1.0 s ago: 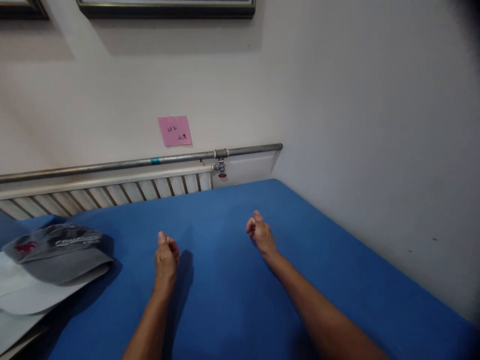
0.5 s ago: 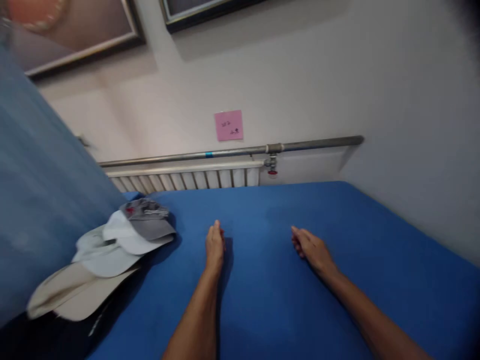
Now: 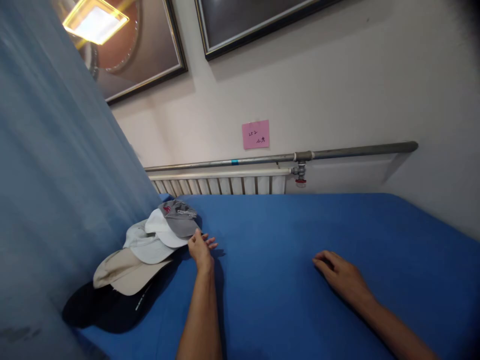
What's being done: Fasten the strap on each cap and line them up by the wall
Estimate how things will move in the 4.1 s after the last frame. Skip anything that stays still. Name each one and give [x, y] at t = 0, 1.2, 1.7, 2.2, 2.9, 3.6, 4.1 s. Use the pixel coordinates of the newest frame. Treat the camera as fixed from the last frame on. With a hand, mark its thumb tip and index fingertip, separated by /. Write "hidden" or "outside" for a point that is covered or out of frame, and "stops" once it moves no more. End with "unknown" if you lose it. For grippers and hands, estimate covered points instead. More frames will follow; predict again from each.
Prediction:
gray "Always" baseball cap: [180, 217] [325, 275] [319, 278] [302, 262] [297, 274] [299, 284] [298, 284]
left hand: [197, 229]/[199, 234] [257, 246]/[258, 241] [277, 254]/[272, 239] [289, 278]/[286, 262] [280, 285]/[280, 287] [295, 290]/[286, 290] [275, 280]/[282, 269]

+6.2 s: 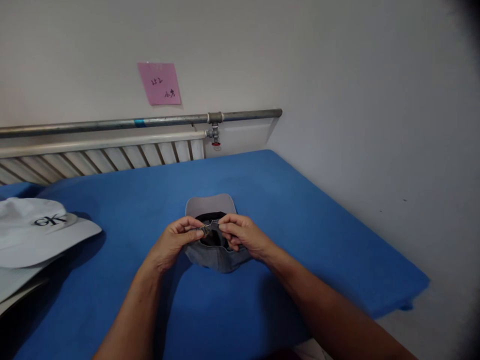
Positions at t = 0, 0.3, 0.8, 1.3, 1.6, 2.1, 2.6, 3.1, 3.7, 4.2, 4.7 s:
left hand: [206, 232]/[202, 227] [206, 230]/[204, 226] [207, 233]/[206, 229] [208, 236]/[208, 235] [208, 235]/[207, 234] [208, 235]/[207, 234] [207, 233]/[205, 231] [202, 232]/[199, 241] [198, 226]/[193, 235] [198, 230]/[203, 229] [195, 223]/[194, 217]
right hand: [219, 226]/[219, 228] [218, 227]/[222, 229] [214, 232]/[218, 235] [213, 239]/[216, 241] [215, 238]/[214, 241] [218, 237]/[216, 241] [220, 237]/[218, 239] [217, 238]/[217, 239] [228, 233]/[224, 230] [218, 237]/[210, 239] [229, 218]/[229, 216]

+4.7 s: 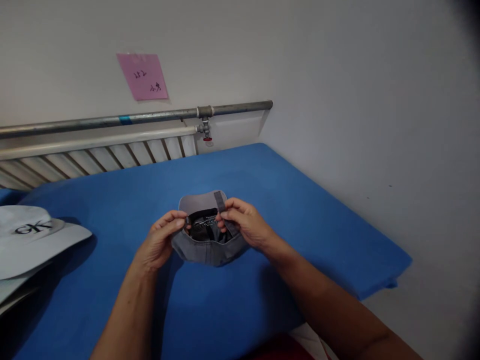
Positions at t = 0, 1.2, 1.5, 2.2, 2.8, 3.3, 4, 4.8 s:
left hand: [186, 220]/[185, 215] [198, 228]/[197, 223] [200, 230]/[200, 227] [200, 233]/[203, 229] [199, 231]/[198, 226] [199, 233]/[197, 228] [202, 235]/[195, 234] [200, 237]/[194, 244]
right hand: [220, 213]/[221, 211] [207, 224]/[212, 227] [205, 231]/[209, 233] [205, 236]/[209, 237] [204, 230]/[207, 232] [204, 229]/[207, 231] [209, 233]/[209, 227] [205, 249]/[201, 243]

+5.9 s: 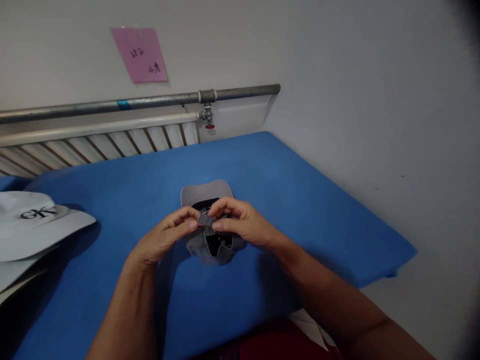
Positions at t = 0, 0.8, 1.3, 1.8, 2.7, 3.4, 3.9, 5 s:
left hand: [200, 222]/[203, 222] [205, 227]/[205, 227] [210, 229]/[208, 228] [213, 233]/[211, 232] [205, 225]/[207, 226] [205, 219]/[202, 225] [195, 223]/[190, 228] [209, 235]/[208, 242]
right hand: [212, 226]/[209, 217] [216, 219]/[216, 217] [219, 224]/[218, 224] [217, 227]/[217, 225] [210, 232]/[207, 223] [208, 232]/[205, 224] [210, 230]/[208, 224] [213, 233]/[211, 226]

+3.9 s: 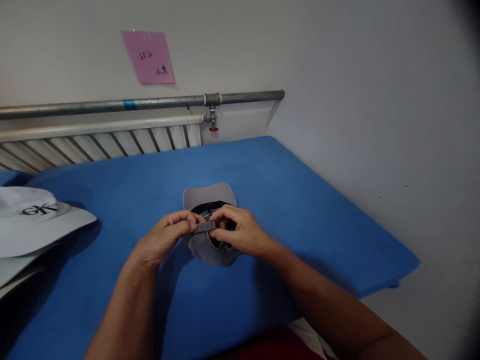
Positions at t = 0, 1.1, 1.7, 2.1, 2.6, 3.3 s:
gray "Always" baseball cap: [211, 224] [211, 224] [212, 225] [213, 227] [213, 235] [214, 243]
left hand: [197, 225]/[193, 230] [211, 239]/[210, 246] [195, 229]/[195, 235] [198, 229]/[196, 237] [195, 252]/[199, 250] [193, 263]/[199, 268]
right hand: [212, 234]/[211, 227] [216, 237]/[215, 230] [230, 230]/[223, 219] [232, 236]/[221, 222] [235, 240]/[232, 231] [239, 246]/[232, 244]

